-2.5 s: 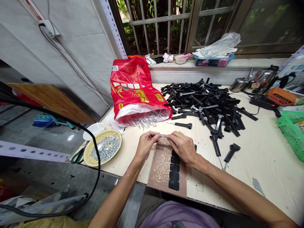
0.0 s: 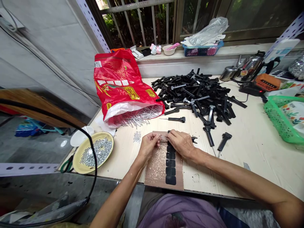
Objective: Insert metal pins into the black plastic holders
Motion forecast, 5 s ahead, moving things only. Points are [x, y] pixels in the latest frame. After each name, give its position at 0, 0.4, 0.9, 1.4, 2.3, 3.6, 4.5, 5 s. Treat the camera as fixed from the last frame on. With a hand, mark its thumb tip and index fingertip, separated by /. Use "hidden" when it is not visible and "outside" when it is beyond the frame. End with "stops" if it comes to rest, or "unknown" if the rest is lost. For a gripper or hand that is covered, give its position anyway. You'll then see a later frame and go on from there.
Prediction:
black plastic holder with metal pin: [181, 139] [181, 139] [181, 137] [183, 135] [183, 137] [183, 141] [185, 140] [190, 137]
left hand: [161, 135]/[160, 138] [162, 136]/[160, 138] [162, 135]/[161, 137] [164, 136]/[161, 138] [163, 135]/[161, 139] [166, 137]/[164, 140] [165, 133]/[167, 137] [163, 136]/[165, 134]
right hand: [168, 138]/[169, 138] [168, 137]/[169, 139] [169, 136]/[170, 137] [170, 136]/[170, 138] [168, 138]/[170, 138] [170, 139]/[171, 141] [173, 137]/[173, 139] [177, 137]/[177, 138]

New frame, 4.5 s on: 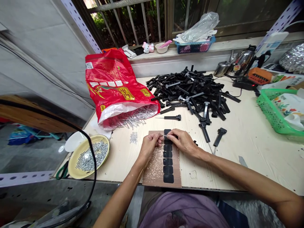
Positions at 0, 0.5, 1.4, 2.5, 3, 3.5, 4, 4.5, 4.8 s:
black plastic holder with metal pin: [181, 139] [186, 135] [187, 132] [188, 135] [188, 142] [191, 145] [193, 143] [192, 137] [193, 136]
left hand: [160, 133]/[163, 136] [159, 135]/[161, 134] [154, 134]/[157, 131] [154, 134]/[157, 131] [161, 138]/[164, 134] [170, 142]/[171, 142] [163, 135]/[165, 129] [159, 133]/[160, 128] [157, 132]/[158, 128]
right hand: [169, 136]/[169, 138] [173, 136]/[174, 137] [174, 143]/[174, 146] [175, 143]/[174, 145] [175, 141]/[175, 142] [179, 145]/[180, 145] [182, 140]/[186, 144] [178, 149]/[184, 151] [180, 139]/[186, 143]

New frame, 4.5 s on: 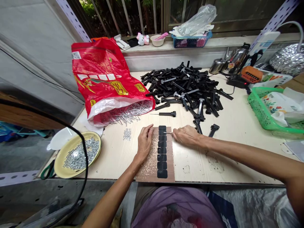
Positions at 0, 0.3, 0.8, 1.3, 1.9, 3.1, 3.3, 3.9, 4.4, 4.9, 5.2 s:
black plastic holder with metal pin: [185, 134] [187, 133] [184, 136] [182, 137] [182, 146] [184, 131] [182, 132] [183, 133] [185, 147] [184, 135] [203, 134]
right hand: [171, 146]/[178, 149] [174, 136]/[180, 140] [172, 145]/[179, 146] [170, 135]/[176, 136] [170, 145]/[177, 146] [173, 129]/[176, 130] [170, 130]/[174, 130] [173, 137]/[177, 142] [171, 145]/[174, 146] [171, 133]/[174, 133] [188, 131]/[194, 135]

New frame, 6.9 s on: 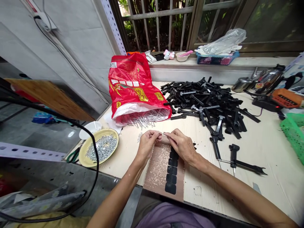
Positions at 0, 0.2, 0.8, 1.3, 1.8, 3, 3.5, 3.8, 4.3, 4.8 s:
black plastic holder with metal pin: [180, 140] [181, 142] [186, 145] [188, 146] [188, 146] [190, 145] [191, 146] [196, 146] [201, 147] [200, 159]
left hand: [160, 133]/[159, 134] [161, 133]/[160, 134] [165, 136]/[164, 135] [167, 137]/[166, 138] [168, 138]/[167, 139] [172, 137]/[170, 138] [172, 138]/[170, 139] [172, 138]/[172, 138] [163, 137]/[159, 130] [163, 138]/[159, 130]
right hand: [169, 138]/[164, 133] [170, 139]/[165, 135] [174, 141]/[172, 139] [175, 141]/[175, 141] [175, 141]/[175, 143] [176, 141]/[177, 142] [180, 145]/[177, 140] [187, 144]/[184, 141] [189, 143]/[191, 145] [188, 156]/[188, 158]

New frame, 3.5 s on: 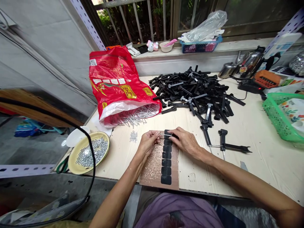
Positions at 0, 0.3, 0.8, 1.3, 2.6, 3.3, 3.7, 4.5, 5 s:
black plastic holder with metal pin: [181, 137] [185, 137] [191, 137] [190, 149] [190, 144] [191, 146] [193, 142] [191, 146] [191, 142]
left hand: [162, 133]/[161, 134] [162, 133]/[163, 132] [154, 133]/[150, 127] [154, 133]/[149, 126] [168, 142]/[169, 138] [172, 144]/[173, 143] [160, 138]/[160, 129] [157, 139]/[152, 128] [156, 138]/[151, 127]
right hand: [171, 138]/[168, 134] [177, 136]/[175, 134] [180, 135]/[182, 136] [180, 148]/[181, 149] [180, 143]/[180, 143] [184, 145]/[182, 145] [182, 140]/[185, 142] [179, 150]/[184, 152] [178, 150]/[184, 152]

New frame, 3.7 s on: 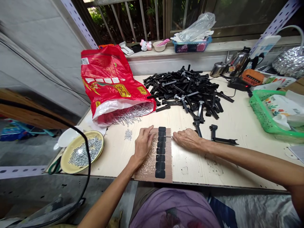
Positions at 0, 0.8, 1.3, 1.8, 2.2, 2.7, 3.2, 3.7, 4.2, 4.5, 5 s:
black plastic holder with metal pin: [186, 137] [184, 141] [184, 138] [184, 152] [187, 142] [184, 152] [185, 141] [187, 141] [186, 144] stops
left hand: [154, 135]/[154, 126] [151, 136]/[146, 125] [150, 136]/[145, 125] [150, 136]/[145, 125] [150, 136]/[146, 125] [151, 136]/[146, 125] [149, 135]/[145, 125] [148, 135]/[146, 126] [163, 135]/[166, 132] [165, 137]/[167, 137] [163, 136]/[166, 134]
right hand: [176, 137]/[179, 139] [172, 146]/[178, 148] [171, 146]/[177, 148] [173, 152]/[177, 152] [176, 144]/[179, 145] [172, 152]/[178, 152] [172, 145]/[179, 148] [175, 142]/[181, 149] [177, 140]/[182, 149] [176, 143]/[182, 153] [175, 140]/[178, 148]

